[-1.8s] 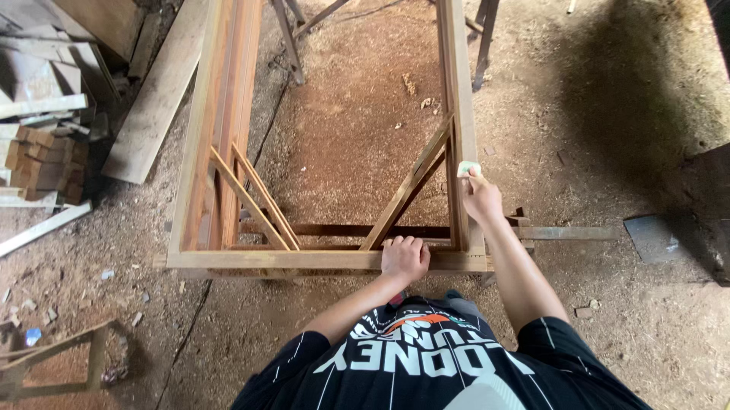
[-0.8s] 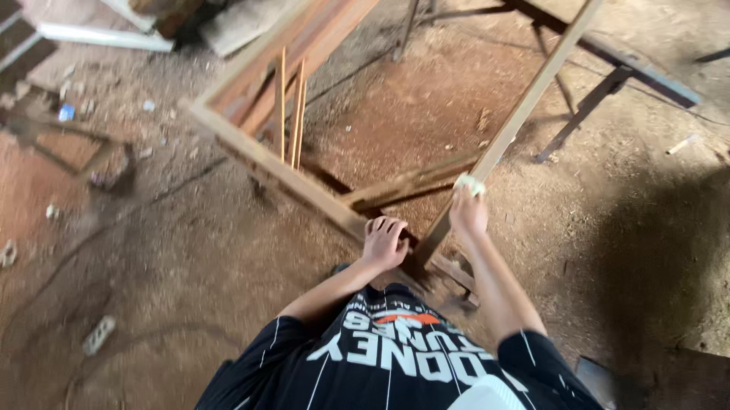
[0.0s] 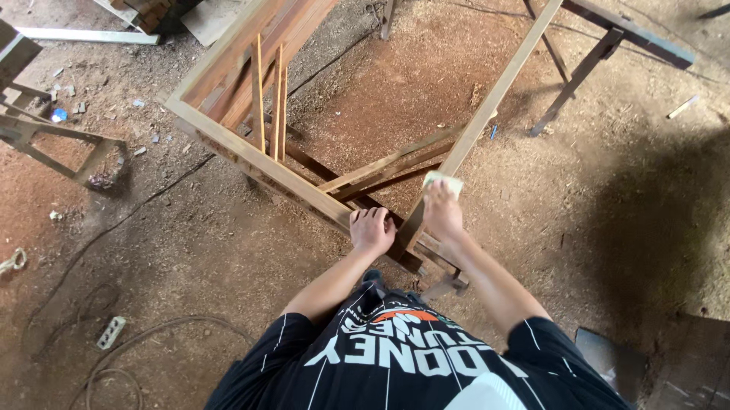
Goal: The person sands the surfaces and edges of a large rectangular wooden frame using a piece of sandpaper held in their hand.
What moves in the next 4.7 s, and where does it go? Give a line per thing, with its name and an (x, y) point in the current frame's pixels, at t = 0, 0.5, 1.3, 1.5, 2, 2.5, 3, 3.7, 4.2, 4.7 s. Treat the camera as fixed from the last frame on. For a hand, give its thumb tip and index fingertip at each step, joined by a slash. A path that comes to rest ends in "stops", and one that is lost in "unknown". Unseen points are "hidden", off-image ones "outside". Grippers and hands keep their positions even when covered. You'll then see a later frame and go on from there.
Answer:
pale folded sandpaper: (443, 182) (439, 173) (428, 193) (443, 167) (440, 164) (437, 179) (443, 176) (432, 168) (444, 169) (431, 175)
right hand: (432, 203)/(430, 190) (427, 188)/(431, 177) (445, 223)/(438, 212) (438, 186)/(437, 173) (437, 183)/(432, 173) (432, 192)/(427, 180) (440, 188)/(435, 182) (426, 180)/(433, 188) (446, 188)/(433, 183) (430, 196)/(423, 192)

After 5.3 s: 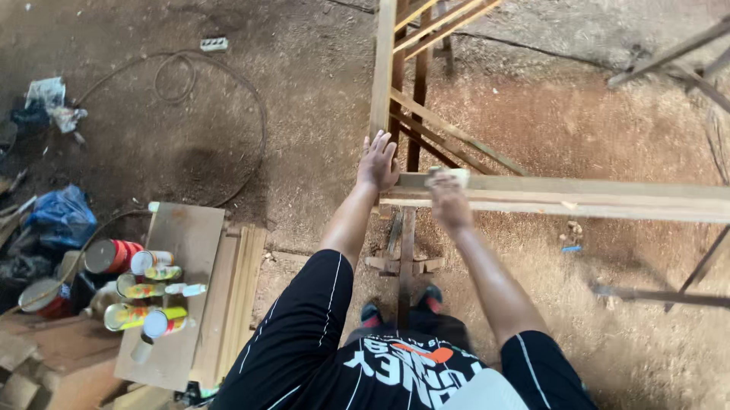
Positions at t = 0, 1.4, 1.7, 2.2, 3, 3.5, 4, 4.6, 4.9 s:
pale folded sandpaper: (449, 177) (430, 173) (420, 170) (417, 167) (391, 166) (392, 166) (437, 173) (460, 174) (478, 172)
left hand: (393, 159)/(392, 143) (387, 156)/(381, 132) (388, 158)/(382, 135) (384, 155)/(381, 139) (361, 157)/(354, 159) (360, 154)/(361, 160) (370, 154)/(374, 164) (428, 165)/(404, 155) (433, 163)/(412, 158)
right hand: (443, 190)/(445, 178) (432, 193)/(421, 184) (419, 187)/(408, 177) (416, 188)/(407, 178) (389, 188)/(377, 181) (399, 192)/(386, 187) (439, 201)/(424, 191) (464, 198)/(441, 191) (479, 203)/(467, 194)

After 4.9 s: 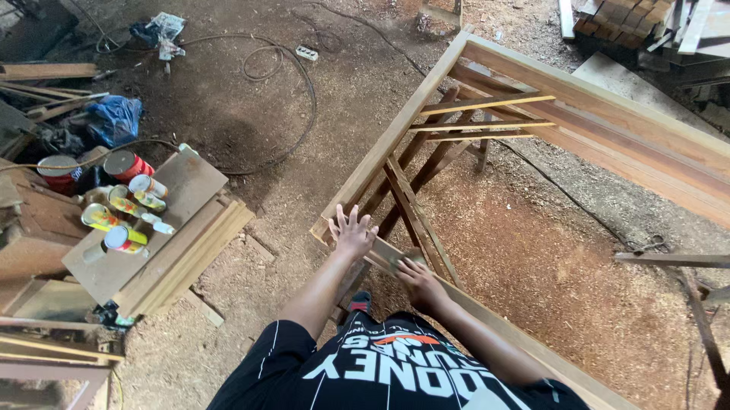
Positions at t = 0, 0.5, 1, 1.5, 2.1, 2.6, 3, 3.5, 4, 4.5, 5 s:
pale folded sandpaper: (414, 257) (401, 249) (410, 254) (421, 261) (426, 263) (422, 258) (464, 290) (457, 295) (433, 272) (451, 271) (469, 293)
left hand: (377, 229)/(368, 216) (380, 230)/(367, 215) (398, 223)/(392, 219) (401, 227)/(394, 231) (397, 225)/(393, 232) (397, 224)/(393, 230) (400, 226)/(396, 232) (403, 235)/(398, 240) (403, 234)/(399, 239) (407, 229)/(402, 230) (454, 271)/(450, 275)
right hand: (400, 283)/(396, 270) (392, 271)/(387, 256) (410, 281)/(402, 267) (415, 280)/(410, 267) (417, 280)/(415, 269) (410, 276)/(406, 263) (459, 310)/(455, 297) (444, 313)/(442, 302) (420, 286)/(420, 275) (437, 285)/(438, 274) (456, 312)/(450, 298)

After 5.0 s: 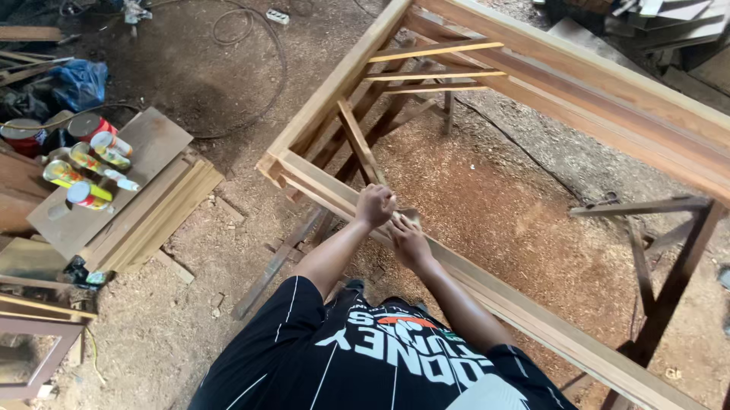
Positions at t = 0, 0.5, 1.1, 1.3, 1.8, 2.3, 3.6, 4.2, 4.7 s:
pale folded sandpaper: (406, 218) (429, 236) (427, 232) (422, 231) (420, 230) (428, 234) (434, 231) (445, 242) (457, 253)
left hand: (392, 197)/(389, 202) (398, 198)/(396, 203) (401, 196)/(396, 205) (403, 193)/(397, 199) (402, 193)/(396, 199) (407, 193)/(399, 201) (408, 205)/(401, 208) stops
right hand: (394, 235)/(390, 222) (419, 255)/(415, 237) (421, 252)/(417, 240) (415, 254)/(410, 241) (414, 256)/(411, 243) (419, 252)/(415, 239) (424, 251)/(422, 241) (429, 259)/(430, 251) (445, 275)/(443, 253)

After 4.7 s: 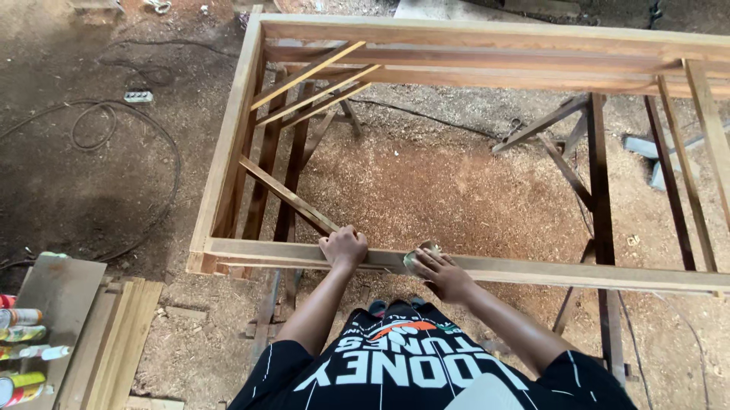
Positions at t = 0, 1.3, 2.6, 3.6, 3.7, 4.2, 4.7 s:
pale folded sandpaper: (422, 254) (453, 251) (493, 254) (485, 255) (507, 257) (477, 253) (472, 252)
left hand: (359, 235)/(353, 240) (358, 231)/(355, 237) (436, 236)/(431, 240) stops
right hand: (423, 280)/(411, 261) (437, 270)/(428, 258) (484, 280)/(474, 270) (478, 279)/(468, 272) (500, 281)/(491, 274) (469, 279)/(459, 267) (464, 274)/(453, 262)

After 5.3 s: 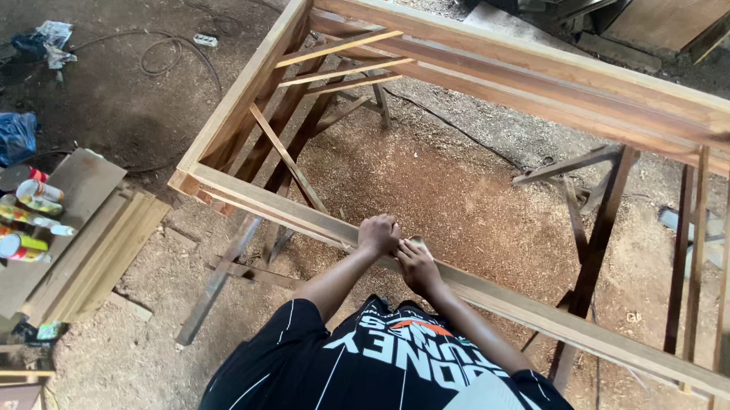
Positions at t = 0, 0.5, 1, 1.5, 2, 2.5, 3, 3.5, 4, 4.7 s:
pale folded sandpaper: (415, 244) (432, 254) (463, 264) (465, 269) (456, 267) (464, 267) (477, 267) (489, 275) (498, 281) (519, 285)
left hand: (396, 225)/(391, 232) (398, 228)/(392, 233) (398, 226)/(392, 231) (398, 225)/(391, 231) (408, 235)/(395, 231) (413, 246)/(401, 228) (443, 242)/(436, 244) (444, 246)/(437, 246) stops
right hand: (400, 261)/(397, 249) (413, 266)/(411, 253) (456, 288)/(443, 268) (461, 300)/(446, 279) (441, 283)/(433, 277) (441, 288)/(438, 271) (455, 275)/(453, 263) (467, 281)/(465, 268) (474, 285)/(471, 272) (493, 289)/(492, 280)

